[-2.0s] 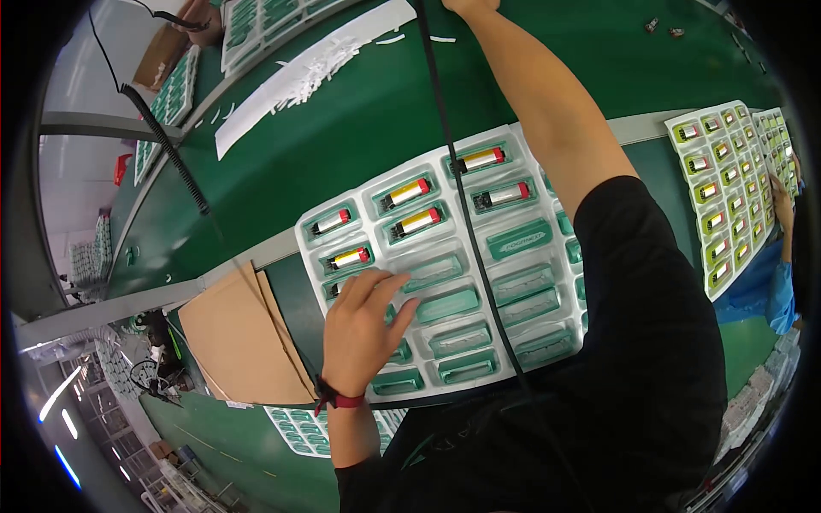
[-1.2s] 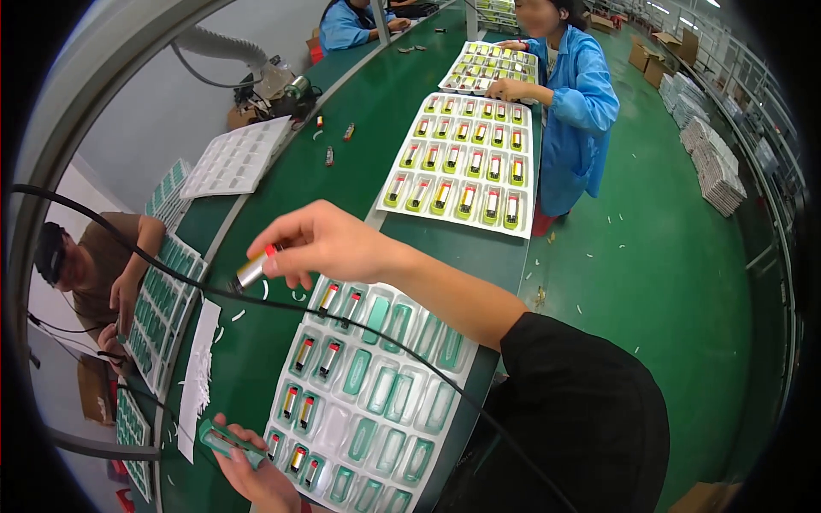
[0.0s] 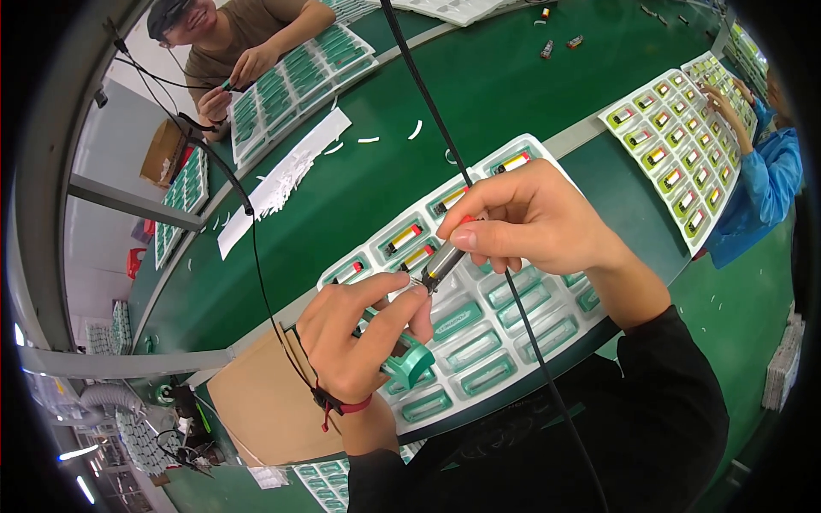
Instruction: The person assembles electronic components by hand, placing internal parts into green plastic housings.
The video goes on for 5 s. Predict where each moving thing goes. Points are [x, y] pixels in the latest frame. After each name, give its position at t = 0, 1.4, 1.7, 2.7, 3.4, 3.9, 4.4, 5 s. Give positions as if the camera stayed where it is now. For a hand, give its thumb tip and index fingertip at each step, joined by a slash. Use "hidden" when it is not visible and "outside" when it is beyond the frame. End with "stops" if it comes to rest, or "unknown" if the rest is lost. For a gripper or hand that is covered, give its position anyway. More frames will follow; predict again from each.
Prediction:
green plastic housing: [398, 351] [322, 329] [323, 298] [403, 256] [405, 236] [406, 235] [402, 231] [406, 242]
battery module with red cap: [446, 256] [417, 256] [427, 214] [429, 258] [415, 238] [418, 232] [416, 234] [418, 244]
left hand: [414, 314]/[410, 286] [372, 279]/[339, 283] [306, 308]/[336, 252] [414, 289]/[368, 259] [413, 270]/[380, 246] [403, 261]/[383, 249] [411, 258]/[365, 250] [422, 265]/[368, 266]
right hand: [458, 237]/[450, 241] [456, 280]/[422, 234] [460, 218]/[432, 194] [468, 266]/[448, 230] [448, 233]/[453, 208] [440, 225]/[446, 210] [434, 242]/[447, 219] [437, 246]/[445, 223]

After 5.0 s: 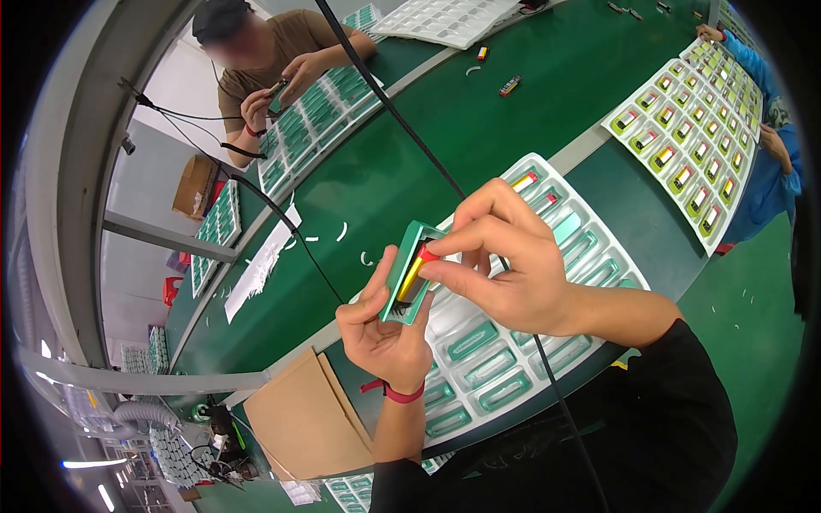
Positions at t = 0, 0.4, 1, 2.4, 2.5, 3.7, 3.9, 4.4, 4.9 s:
green plastic housing: [409, 272] [408, 273] [419, 262] [403, 352] [404, 352] [409, 296] [401, 309] [445, 316] hidden
battery module with red cap: [414, 274] [412, 278] [425, 264] [402, 348] [403, 348] hidden hidden [447, 315] hidden
battery module with red cap: [511, 86] [511, 86] [511, 86] [511, 86] [511, 86] [511, 86] [511, 86] [511, 86] [438, 141]
left hand: [428, 291]/[378, 294] [427, 294]/[378, 292] [414, 283]/[395, 250] [405, 336]/[352, 334] [404, 338]/[352, 336] [374, 312]/[358, 290] [381, 323]/[368, 312] [435, 322]/[424, 318] [498, 299]/[488, 280]
right hand: [433, 275]/[436, 255] [428, 264]/[434, 242] [443, 269]/[428, 227] [466, 339]/[449, 344] [463, 339]/[448, 346] [436, 301]/[448, 276] [441, 298]/[451, 271] [541, 161]/[542, 143] [450, 156]/[438, 150]

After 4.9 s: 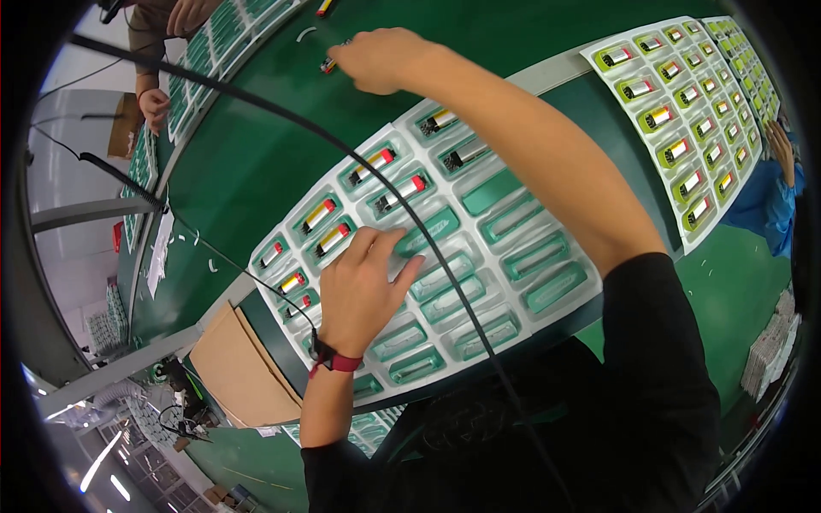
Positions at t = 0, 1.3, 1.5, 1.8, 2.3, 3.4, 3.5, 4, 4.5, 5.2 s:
green plastic housing: [430, 231] [216, 262] [210, 294] [242, 332] [270, 320] [211, 333] [220, 334] [217, 291] [270, 266] [295, 252]
battery module with red cap: [333, 62] [370, 114] [348, 268] [324, 309] [342, 296] [263, 270] [266, 269] [276, 248] [317, 255] [311, 246]
left hand: [412, 261]/[400, 238] [246, 273]/[233, 243] [260, 303]/[237, 289] [292, 319]/[268, 341] [298, 319]/[292, 324] [243, 313]/[230, 300] [247, 313]/[237, 293] [243, 287]/[224, 253] [298, 285]/[255, 234] [325, 277]/[285, 223]
right hand: [366, 73]/[353, 64] [317, 165]/[310, 107] [319, 302]/[287, 247] [303, 317]/[329, 329] [324, 308]/[363, 310] [273, 333]/[295, 309] [277, 332]/[293, 308] [271, 305]/[283, 273] [322, 290]/[287, 242] [319, 261]/[318, 222]

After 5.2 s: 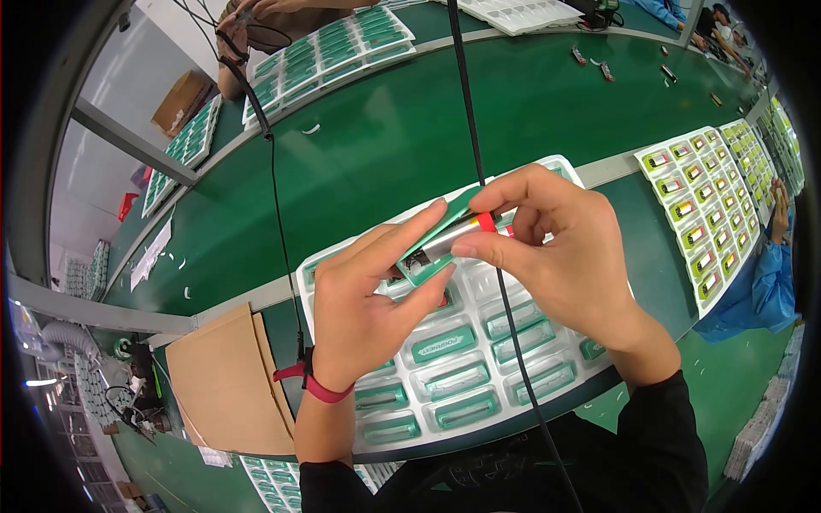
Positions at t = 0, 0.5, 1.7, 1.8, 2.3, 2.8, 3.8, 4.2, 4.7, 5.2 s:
green plastic housing: [439, 237] [432, 216] [425, 244] [428, 239] [439, 260] [478, 290] [489, 281] stops
green plastic housing: [582, 246] [582, 246] [582, 246] [582, 246] [582, 246] [582, 246] [582, 246] [514, 221] [366, 353] [377, 325]
battery module with red cap: [449, 240] [441, 213] hidden hidden hidden [480, 288] [490, 280] stops
battery module with red cap: [605, 72] [605, 72] [605, 72] [605, 72] [605, 72] [603, 57] [596, 26] [698, 82] [461, 292] [469, 250]
left hand: [445, 279]/[445, 203] [419, 249]/[407, 191] [396, 258]/[394, 199] [399, 251]/[385, 190] [394, 259]/[388, 242] [453, 294]/[448, 282] [556, 248]/[550, 238] [508, 261]/[493, 225] [387, 322]/[363, 304] [414, 283]/[401, 257]
right hand: [468, 250]/[484, 211] [455, 225]/[501, 162] [465, 256]/[450, 216] [468, 247]/[454, 208] [495, 270]/[490, 237] [566, 87]/[568, 85] [621, 41]/[601, 47] [755, 114]/[709, 63] [508, 328]/[503, 309] [490, 232]/[510, 289]

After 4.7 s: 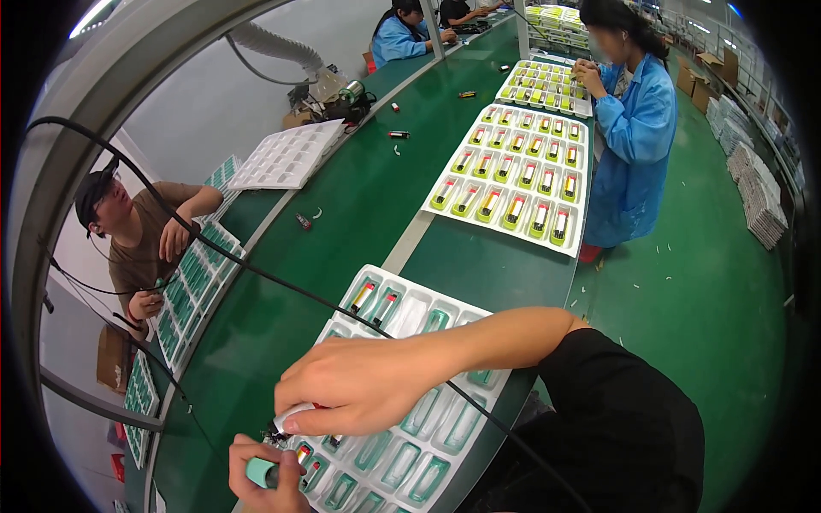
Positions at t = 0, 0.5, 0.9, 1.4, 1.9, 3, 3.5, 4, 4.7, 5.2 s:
green plastic housing: [267, 473] [260, 456] [287, 458] [265, 453] [249, 458] [255, 459] [252, 455] [259, 445] [259, 407] [274, 395]
battery module with red cap: [293, 421] [279, 398] [289, 418] [273, 416] [278, 415] [286, 413] [284, 414] [277, 404] [272, 396] [271, 398]
left hand: [283, 456]/[265, 452] [286, 428]/[262, 418] [299, 439]/[285, 429] [276, 436]/[272, 434] [269, 440]/[259, 444] [275, 445]/[263, 441] [280, 446]/[264, 441] [275, 441]/[257, 429] [296, 428]/[250, 404] [306, 417]/[271, 397]
right hand: [295, 428]/[311, 418] [287, 381]/[331, 401] [302, 408]/[316, 405] [293, 421]/[299, 413] [291, 427]/[298, 422] [290, 425]/[302, 424] [292, 428]/[299, 421] [287, 418]/[282, 407] [307, 386]/[284, 369] [301, 393]/[290, 378]

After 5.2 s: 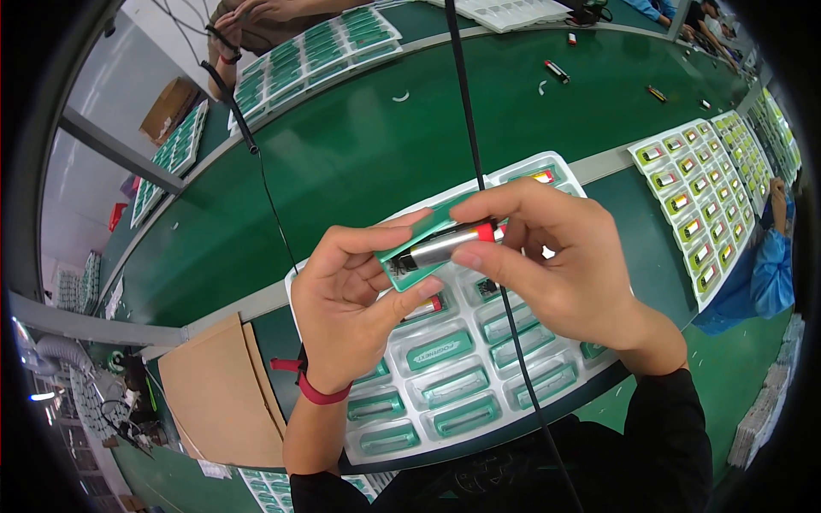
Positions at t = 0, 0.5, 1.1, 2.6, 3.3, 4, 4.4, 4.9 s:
green plastic housing: [434, 240] [418, 237] [382, 224] [400, 235] [403, 243] [415, 241] [412, 242] [408, 301]
battery module with red cap: [444, 248] [431, 239] [395, 211] [403, 234] [404, 242] hidden hidden [408, 292]
left hand: [429, 287]/[400, 234] [419, 279]/[382, 231] [374, 243]/[357, 220] [395, 253]/[374, 193] [390, 266]/[382, 202] [409, 257]/[400, 216] [381, 261]/[382, 224] [390, 304]/[333, 264]
right hand: [468, 258]/[463, 228] [435, 251]/[472, 192] [407, 216]/[435, 203] [425, 251]/[442, 225] [430, 254]/[444, 231] [449, 248]/[439, 211] [444, 257]/[438, 213] [491, 298]/[486, 293]

